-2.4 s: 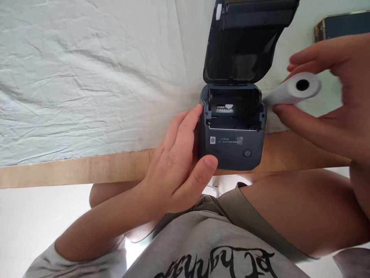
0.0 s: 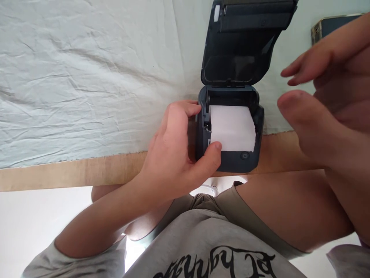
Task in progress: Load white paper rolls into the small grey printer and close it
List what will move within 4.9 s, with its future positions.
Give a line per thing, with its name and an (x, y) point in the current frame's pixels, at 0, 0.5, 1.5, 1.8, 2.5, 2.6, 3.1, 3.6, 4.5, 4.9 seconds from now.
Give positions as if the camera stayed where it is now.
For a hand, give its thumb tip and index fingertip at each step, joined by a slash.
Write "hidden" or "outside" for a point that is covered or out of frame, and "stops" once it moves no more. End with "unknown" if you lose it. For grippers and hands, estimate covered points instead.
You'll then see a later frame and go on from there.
white paper roll with narrow core: (232, 126) (233, 141) (242, 133) (243, 133) (244, 134) (239, 136) stops
left hand: (219, 149)/(202, 117) (211, 146)/(202, 117) (212, 127)/(223, 140) (210, 118)/(228, 145) (215, 129)/(232, 143) (210, 133)/(217, 153) (215, 145)/(227, 123) (220, 153)/(226, 112) (230, 172)/(211, 110) (226, 171)/(199, 106)
right hand: (272, 98)/(267, 89) (309, 59)/(293, 46) (248, 117)/(237, 86) (250, 115)/(237, 86) (247, 122)/(244, 85) (245, 125)/(237, 89) (239, 119)/(227, 90) (248, 117)/(226, 88) (266, 133)/(256, 68) (253, 129)/(248, 79)

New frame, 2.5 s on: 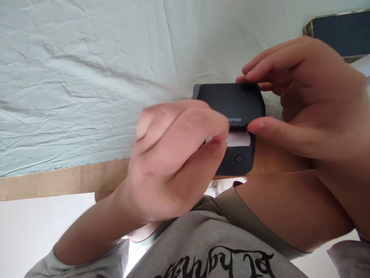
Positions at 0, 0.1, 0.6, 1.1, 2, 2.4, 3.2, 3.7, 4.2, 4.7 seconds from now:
white paper roll with narrow core: (236, 139) (231, 141) (229, 142) (229, 142) (229, 142) (229, 142) (229, 142) (225, 120) (257, 106) (309, 84)
left hand: (207, 134)/(223, 149) (203, 138)/(208, 159) (208, 150)/(219, 128) (215, 157)/(219, 116) (226, 175)/(205, 113) (221, 174)/(193, 109) (217, 161)/(198, 110) (223, 168)/(201, 112) (218, 166)/(199, 112) (211, 158)/(196, 110)
right hand: (239, 126)/(236, 88) (237, 129)/(229, 92) (232, 122)/(220, 93) (240, 120)/(219, 91) (261, 135)/(247, 71) (246, 132)/(241, 81) (237, 97)/(239, 86) (213, 123)/(226, 103) unknown

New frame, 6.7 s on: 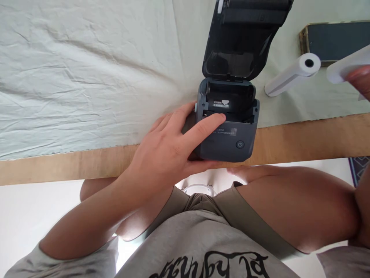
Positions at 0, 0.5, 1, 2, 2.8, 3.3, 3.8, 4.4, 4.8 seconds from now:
white paper roll with wide core: hidden hidden hidden (236, 88) (224, 116) (228, 121) (229, 133) stops
left hand: (211, 156)/(220, 120) (213, 155)/(223, 123) (230, 156)/(218, 97) (216, 139)/(207, 97) (215, 132)/(209, 100) (212, 129)/(203, 100) (210, 130)/(205, 102) (213, 128)/(222, 101) (216, 134)/(219, 103)

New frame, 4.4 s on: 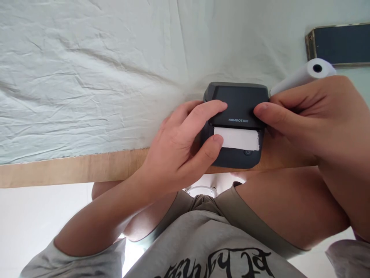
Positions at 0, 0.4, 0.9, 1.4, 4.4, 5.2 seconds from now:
left hand: (220, 134)/(229, 107) (224, 140)/(226, 109) (227, 143)/(222, 111) (231, 154)/(217, 104) (216, 158)/(205, 109) (221, 158)/(205, 110)
right hand: (253, 108)/(288, 130) (258, 109)/(282, 137) (231, 117)/(281, 132) (234, 111)/(272, 132) unknown

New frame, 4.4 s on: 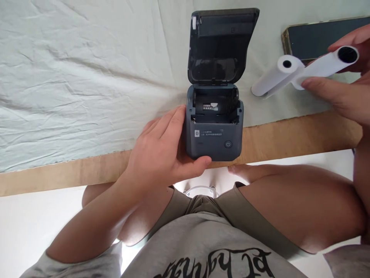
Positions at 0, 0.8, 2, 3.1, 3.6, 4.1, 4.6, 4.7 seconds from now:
white paper roll with narrow core: (276, 76) (272, 76) hidden (214, 122) (218, 121) (219, 132) stops
left hand: (203, 155)/(191, 109) (207, 155)/(190, 109) (208, 157)/(192, 109) (206, 135)/(194, 115) (199, 131)/(192, 116) (199, 133)/(192, 116) (203, 137)/(209, 111) (203, 137)/(209, 112)

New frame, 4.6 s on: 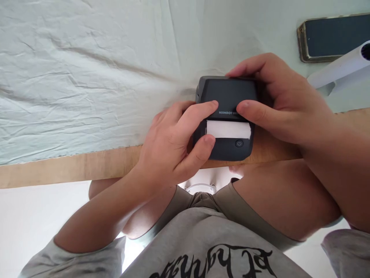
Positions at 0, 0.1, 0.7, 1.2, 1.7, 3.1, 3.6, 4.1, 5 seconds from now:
left hand: (215, 135)/(220, 108) (214, 134)/(220, 108) (224, 147)/(215, 109) (226, 165)/(205, 104) (221, 159)/(205, 111) (222, 162)/(200, 107) (217, 154)/(203, 108) (215, 154)/(204, 110) (215, 154)/(201, 109)
right hand: (233, 105)/(223, 80) (232, 109)/(222, 79) (233, 109)/(218, 80) (257, 84)/(226, 81) (255, 87)/(232, 78) (248, 117)/(237, 62) (250, 97)/(256, 45) (234, 89)/(235, 88) unknown

